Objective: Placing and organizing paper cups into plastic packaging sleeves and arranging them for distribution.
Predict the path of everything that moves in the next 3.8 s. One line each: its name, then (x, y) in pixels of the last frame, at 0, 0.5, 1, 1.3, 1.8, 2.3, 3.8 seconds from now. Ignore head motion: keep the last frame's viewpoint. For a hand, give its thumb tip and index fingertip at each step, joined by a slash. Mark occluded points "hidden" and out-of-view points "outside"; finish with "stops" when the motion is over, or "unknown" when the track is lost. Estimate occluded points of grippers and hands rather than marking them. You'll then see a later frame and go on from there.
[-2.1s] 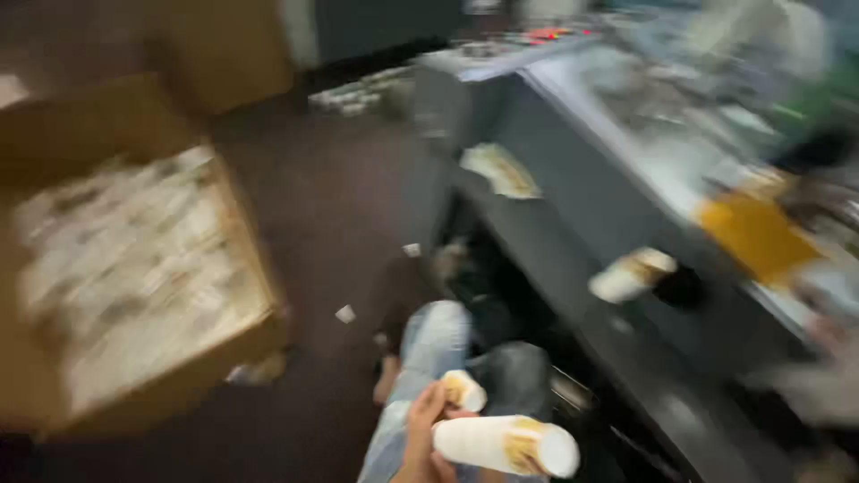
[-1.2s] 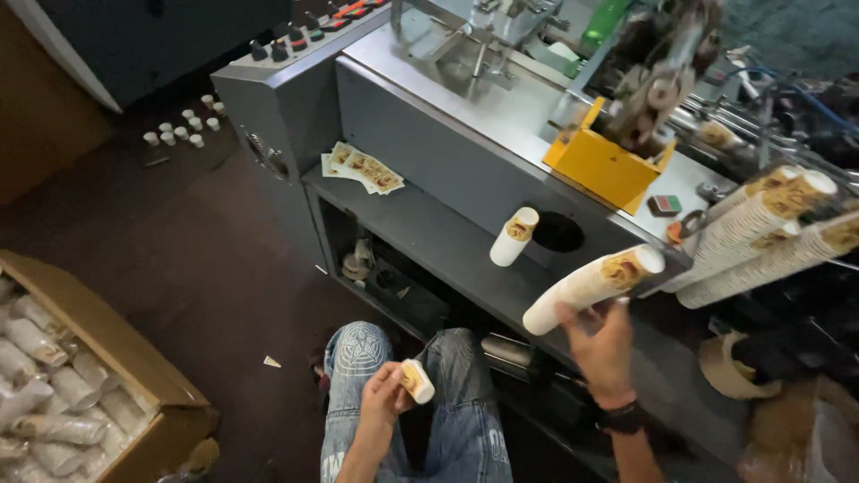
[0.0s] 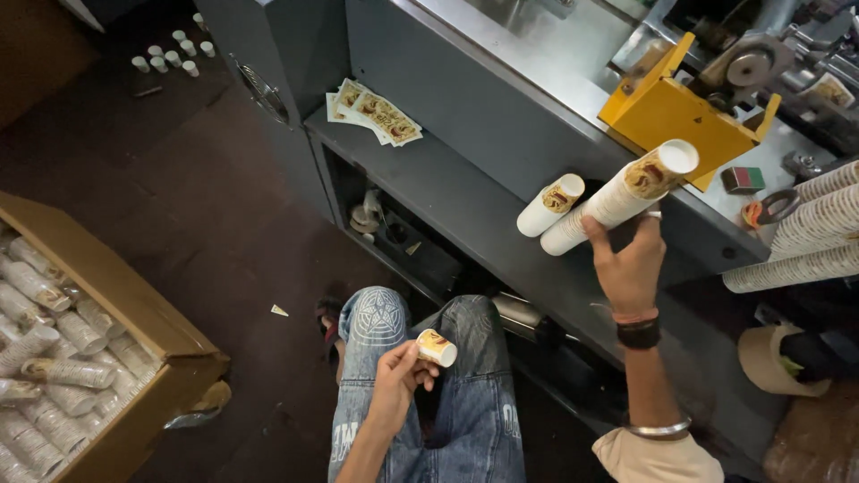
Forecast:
stack of printed paper cups: (620, 197) (646, 192) (694, 263) (620, 263) (618, 248) (713, 254) (655, 306)
single printed paper cup: (436, 347) (448, 356) (446, 360) (438, 343) (446, 351) (441, 348) (519, 420)
left hand: (413, 344)/(434, 349) (429, 355)/(440, 358) (424, 355)/(432, 363) (425, 354)/(431, 343) (427, 356)/(434, 353) (426, 359)/(435, 353) (509, 434)/(498, 428)
right hand: (586, 218)/(619, 201) (603, 213)/(633, 197) (635, 276)/(672, 262) (599, 271)/(629, 260) (606, 250)/(642, 226) (673, 265)/(732, 249) (564, 390)/(564, 362)

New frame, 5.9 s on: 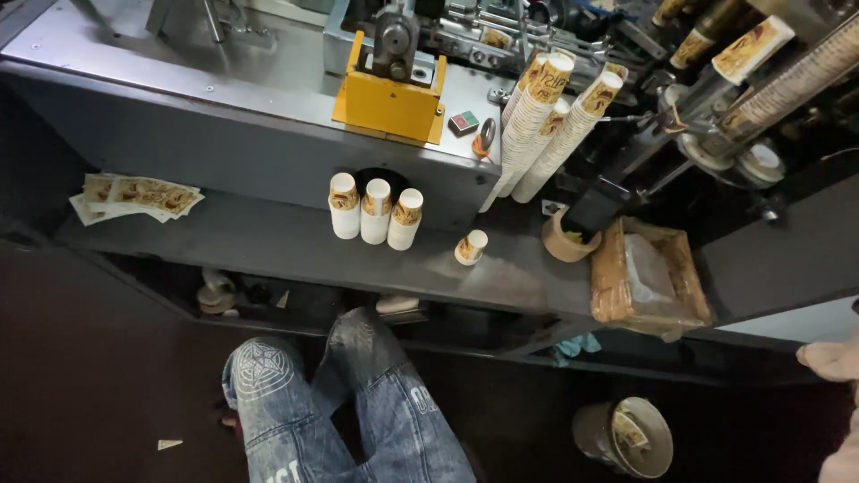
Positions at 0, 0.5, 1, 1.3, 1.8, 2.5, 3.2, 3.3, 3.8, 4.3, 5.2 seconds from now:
long stack of printed paper cups: (799, 91) (799, 91) (636, 149) (328, 431) (450, 340) (478, 191) (456, 183) (461, 177) (527, 164) (476, 215) (471, 218)

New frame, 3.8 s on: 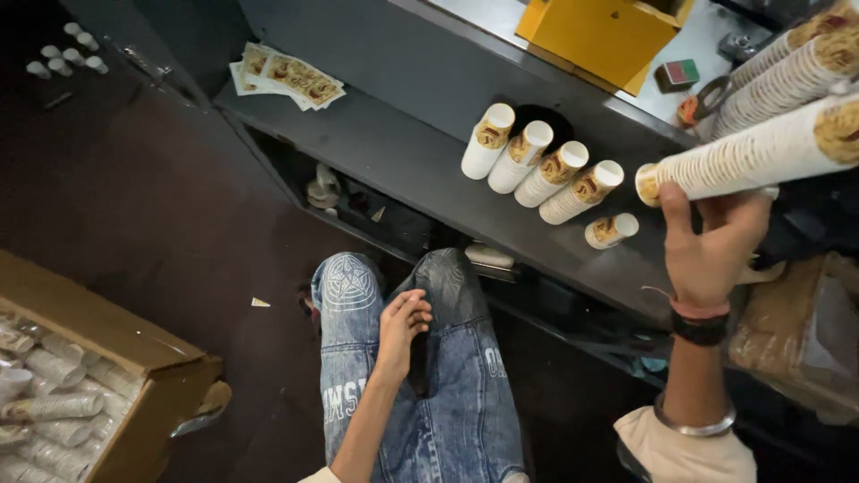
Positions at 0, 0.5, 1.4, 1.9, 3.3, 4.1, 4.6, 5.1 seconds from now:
long stack of printed paper cups: (752, 154) (640, 199) (633, 200) (673, 184) hidden hidden hidden hidden
tall stack of printed paper cups: (798, 134) (798, 134) (798, 134) (798, 134) (838, 147) (760, 191) (793, 186) (751, 255)
right hand: (662, 192)/(709, 171) (624, 224)/(674, 190) (607, 212)/(649, 187) (641, 205)/(678, 194) (756, 181)/(821, 166) (642, 237)/(674, 216) (674, 229)/(710, 202) (704, 271)/(745, 256)

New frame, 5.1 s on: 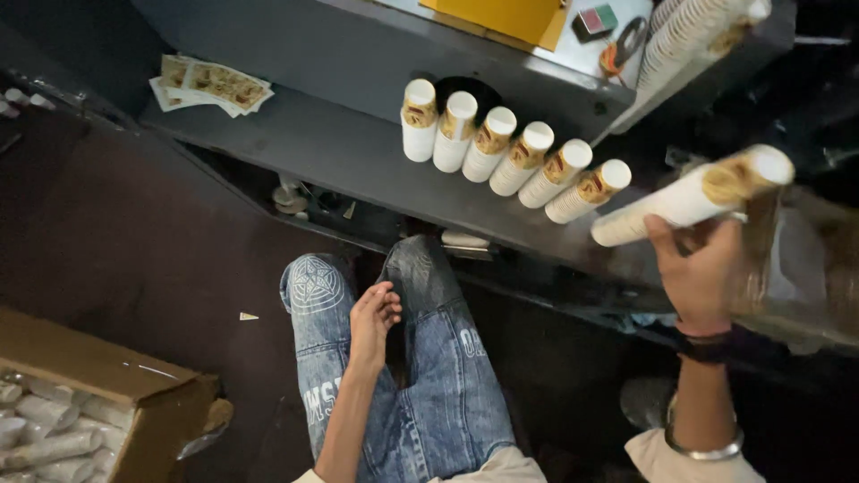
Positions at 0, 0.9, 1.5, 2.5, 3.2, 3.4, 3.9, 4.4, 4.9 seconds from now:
tall stack of printed paper cups: (691, 196) (678, 187) (648, 241) (644, 236) (650, 263) (652, 263) (705, 251) (637, 239) (637, 239)
right hand: (650, 220)/(689, 198) (637, 212)/(674, 185) (618, 253)/(646, 239) (638, 240)/(668, 226) (630, 271)/(668, 276) (630, 273)/(669, 277) (688, 255)/(731, 228) (704, 262)/(733, 246) (808, 270)/(801, 262)

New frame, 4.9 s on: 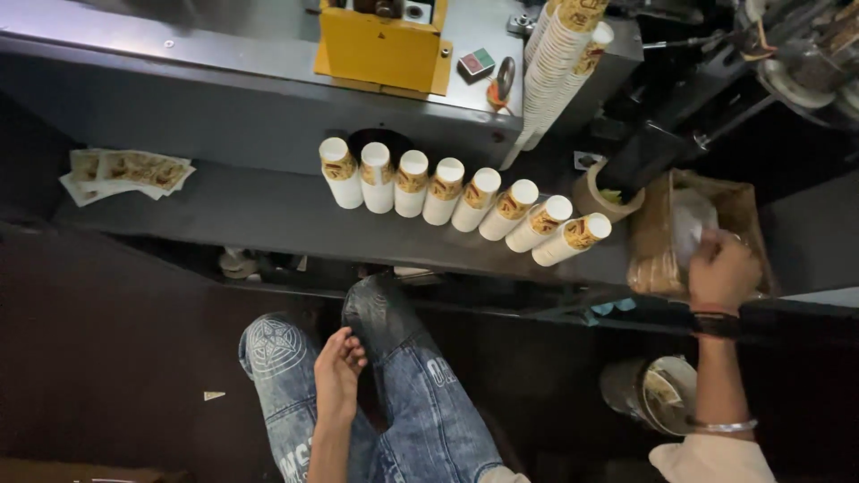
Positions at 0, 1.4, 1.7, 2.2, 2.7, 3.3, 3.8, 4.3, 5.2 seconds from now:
clear plastic sleeve: (693, 225) (345, 417) (340, 406) (394, 401) (393, 410) (389, 417) (363, 405) (400, 414) (538, 288)
left hand: (336, 338)/(347, 331) (305, 396)/(315, 382) (253, 440)/(252, 422) (387, 432)/(371, 383) (373, 451)/(368, 451) (396, 433)/(397, 439) (392, 388)/(386, 379) (405, 397)/(400, 388) (546, 255)/(541, 251)
right hand: (710, 241)/(704, 235) (354, 412)/(349, 370) (398, 358)/(395, 352) (408, 382)/(391, 382) (414, 345)/(409, 339) (404, 373)/(403, 373) (402, 376)/(382, 354) (447, 368)/(445, 390) (585, 229)/(585, 222)

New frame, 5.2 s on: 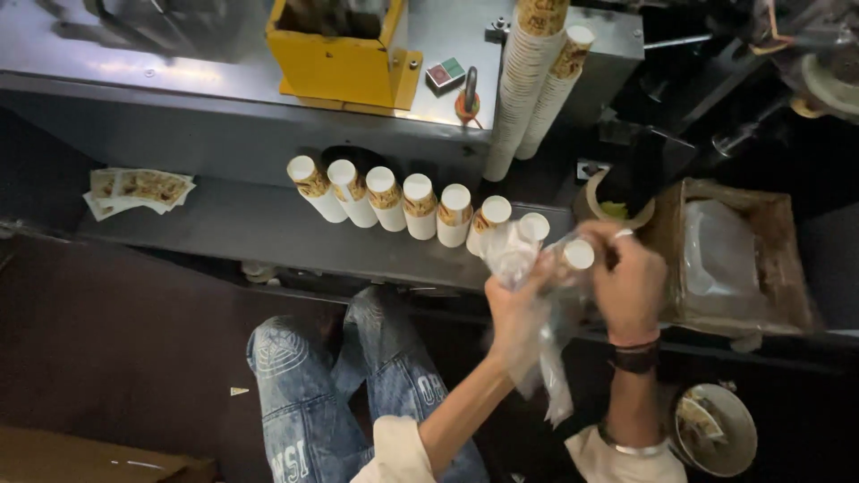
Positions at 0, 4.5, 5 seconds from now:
clear plastic sleeve: (537, 302) (349, 393) (350, 403)
left hand: (547, 266)/(543, 261) (360, 388)/(368, 385) (361, 406)/(368, 399)

